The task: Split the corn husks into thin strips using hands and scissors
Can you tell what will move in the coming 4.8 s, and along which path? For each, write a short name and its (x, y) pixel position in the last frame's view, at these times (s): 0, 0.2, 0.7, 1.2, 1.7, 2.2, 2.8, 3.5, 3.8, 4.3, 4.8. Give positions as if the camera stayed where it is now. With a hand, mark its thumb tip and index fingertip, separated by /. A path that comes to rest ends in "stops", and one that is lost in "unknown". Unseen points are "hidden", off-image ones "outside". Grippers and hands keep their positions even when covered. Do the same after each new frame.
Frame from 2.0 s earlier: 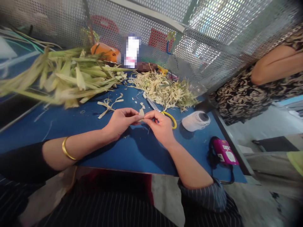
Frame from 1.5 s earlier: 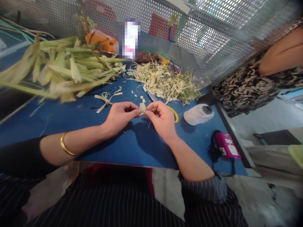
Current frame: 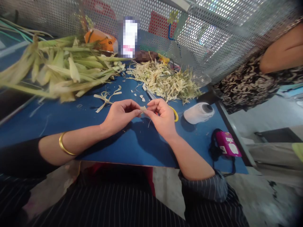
small folded corn husk piece: (143, 109) (143, 110) (142, 109) (142, 113) (143, 112) (142, 113) (141, 107) (141, 110) (143, 110) (140, 104) (138, 102)
left hand: (143, 111)/(140, 112) (144, 112)/(141, 112) (143, 110)/(141, 110) (142, 112)/(141, 112) (144, 111)/(142, 112) (142, 111)/(140, 112) (145, 110)/(142, 109) (147, 113)/(145, 114) (146, 113)/(144, 113) (142, 106)/(140, 107) (139, 104)/(137, 104)
right hand: (145, 111)/(149, 106) (145, 110)/(148, 106) (145, 110)/(146, 112) (144, 112)/(144, 112) (145, 110)/(147, 112) (144, 112)/(146, 113) (144, 109)/(145, 111) (144, 110)/(143, 109) (145, 108)/(144, 110) (168, 116)/(167, 106) (172, 111)/(172, 98)

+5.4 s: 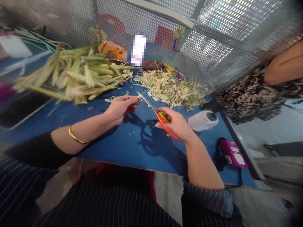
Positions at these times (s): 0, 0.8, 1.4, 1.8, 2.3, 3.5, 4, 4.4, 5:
small folded corn husk piece: (139, 98) (140, 98) (140, 99) (144, 104) (145, 109) (146, 114) (150, 110) (146, 118) (146, 112)
scissors with red and yellow handles: (156, 112) (156, 114) (162, 108) (153, 106) (152, 110) stops
left hand: (140, 99)/(139, 100) (140, 100)/(139, 101) (140, 101)/(140, 101) (144, 105)/(143, 106) (146, 109)/(145, 112) (145, 115)/(145, 116) (150, 113)/(150, 109) (145, 118)/(141, 123) (147, 113)/(143, 119)
right hand: (155, 125)/(156, 111) (154, 124)/(154, 115) (160, 114)/(162, 108) (156, 113)/(159, 106) (145, 109)/(145, 108) (146, 114)/(148, 114) (155, 109)/(155, 110) (150, 116)/(147, 115) (161, 123)/(165, 123)

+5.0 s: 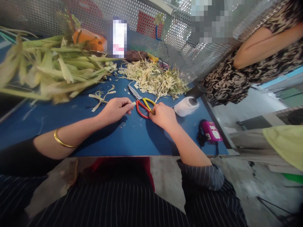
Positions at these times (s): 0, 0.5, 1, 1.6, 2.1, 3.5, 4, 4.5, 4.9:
small folded corn husk piece: (134, 104) (131, 99) (131, 100) (138, 100) (149, 102) (161, 92) (163, 94) (152, 75) (160, 96)
thin white thread: hidden (150, 111) (152, 109) (154, 107) (154, 107) (164, 96) (165, 96) (169, 88) (163, 100)
left hand: (135, 105)/(132, 111) (133, 100)/(131, 107) (134, 101)/(131, 107) (140, 102)/(139, 107) (150, 102)/(148, 108) (163, 92)/(161, 98) (163, 93)/(162, 97) (153, 78)/(153, 81) (159, 99)/(159, 103)
right hand: (150, 113)/(153, 113) (155, 114)/(153, 112) (157, 106)/(157, 107) (157, 101)/(155, 99) (157, 96)/(156, 94) (168, 90)/(168, 89) (168, 90)/(168, 89) (184, 86)/(184, 85) (162, 97)/(161, 96)

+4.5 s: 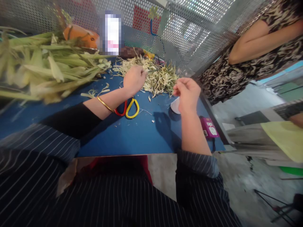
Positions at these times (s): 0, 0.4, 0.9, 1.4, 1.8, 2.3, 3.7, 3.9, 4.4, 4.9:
small folded corn husk piece: (146, 72) (154, 93) (130, 93) (120, 83) (114, 79) (114, 81) (119, 101) (119, 103) (120, 105) (120, 107)
scissors with red and yellow handles: (129, 103) (129, 103) (129, 103) (128, 100) (134, 107) (151, 124) (151, 118) (157, 122) stops
thin white thread: (163, 84) (156, 97) (147, 103) (139, 104) (132, 105) (121, 106) (135, 115) (130, 116) (120, 117) (120, 117)
left hand: (148, 75)/(147, 78) (154, 96)/(153, 101) (131, 96)/(128, 102) (121, 85)/(120, 91) (116, 83)/(114, 88) (116, 84)/(115, 89) (122, 104)/(118, 110) (122, 107)/(118, 114) (123, 105)/(121, 110) (124, 108)/(121, 110)
right hand: (179, 82)/(178, 82) (156, 94)/(156, 93) (163, 108)/(161, 106) (134, 109)/(135, 108) (136, 120)/(137, 112) (154, 139)/(151, 125) (146, 116)/(147, 111) (121, 103)/(120, 100) (124, 104)/(120, 104) (121, 107)/(121, 106)

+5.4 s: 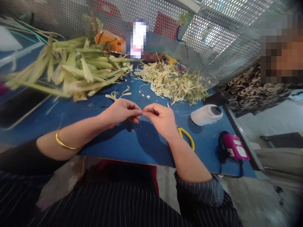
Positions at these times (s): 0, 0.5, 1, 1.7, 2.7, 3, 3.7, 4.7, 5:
small folded corn husk piece: (143, 113) (143, 112) (156, 101) (156, 102) (148, 108) (151, 105) (147, 110) (144, 106) (143, 107)
cross-shaped tied corn husk strips: (113, 98) (113, 98) (115, 102) (117, 105) (142, 107) (141, 107) (145, 110) (142, 105) (142, 105)
thin white thread: (140, 124) (141, 121) (141, 110) (138, 111) hidden hidden hidden hidden hidden
left hand: (144, 113)/(143, 115) (143, 110)/(143, 111) (132, 94)/(133, 91) (123, 101)/(120, 102) (141, 96)/(143, 104) (144, 105)/(144, 105) (148, 109)/(150, 108) (145, 105)/(145, 106) (145, 107)/(144, 106)
right hand: (143, 113)/(143, 114) (146, 112)/(147, 114) (157, 103)/(158, 104) (160, 103)/(159, 103) (150, 109)/(150, 110) (152, 107)/(152, 108) (147, 110)/(148, 111) (148, 112)/(141, 113) (142, 115)/(138, 118)

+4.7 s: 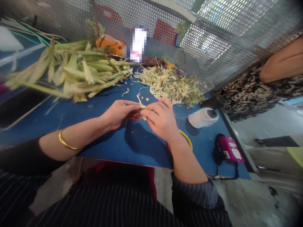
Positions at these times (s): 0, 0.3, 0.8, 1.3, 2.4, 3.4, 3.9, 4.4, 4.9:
small folded corn husk piece: (143, 108) (142, 109) (145, 114) (148, 113) (147, 113) (144, 111) (142, 113) stops
cross-shaped tied corn husk strips: (142, 107) (142, 107) (145, 117) (147, 117) (144, 116) (140, 115) (139, 116) stops
left hand: (144, 108)/(145, 108) (144, 109)/(143, 108) (146, 115)/(147, 114) (148, 115)/(147, 114) (148, 115)/(145, 113) (145, 112)/(142, 112) (144, 113)/(142, 113) (144, 116)/(141, 114) (143, 119)/(142, 115)
right hand: (147, 114)/(140, 114) (142, 117)/(137, 119) (147, 111)/(147, 109) (149, 108)/(149, 110) (149, 107)/(149, 110) (147, 110)/(147, 105) (148, 113)/(141, 112) (147, 114)/(145, 116) (145, 116)/(145, 118)

